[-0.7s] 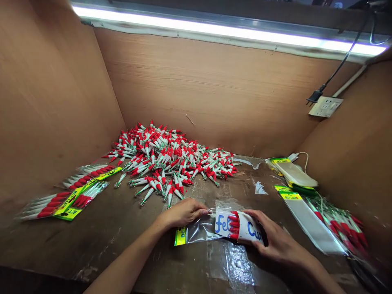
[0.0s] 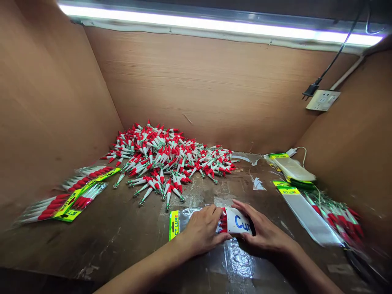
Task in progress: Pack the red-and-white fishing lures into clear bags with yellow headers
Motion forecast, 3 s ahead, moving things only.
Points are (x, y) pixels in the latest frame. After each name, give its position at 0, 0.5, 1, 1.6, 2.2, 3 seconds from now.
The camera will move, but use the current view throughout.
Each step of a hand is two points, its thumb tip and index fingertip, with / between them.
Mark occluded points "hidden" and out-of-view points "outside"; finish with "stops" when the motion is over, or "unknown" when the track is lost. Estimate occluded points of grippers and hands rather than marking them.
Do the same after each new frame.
clear bag with yellow header: (191, 220) (197, 224) (198, 224) (197, 223) (196, 220) (212, 185)
red-and-white lures in white lettered sleeve: (229, 221) (230, 223) (227, 222) (220, 223) (222, 225) (215, 179)
left hand: (231, 240)/(224, 219) (214, 207)/(219, 208) (217, 209)/(220, 213) (214, 198)/(216, 194) (228, 256)/(225, 213) (227, 200)/(227, 176)
right hand: (247, 235)/(234, 203) (249, 235)/(236, 202) (245, 235)/(232, 201) (236, 239)/(223, 221) (235, 240)/(227, 214) (254, 199)/(263, 167)

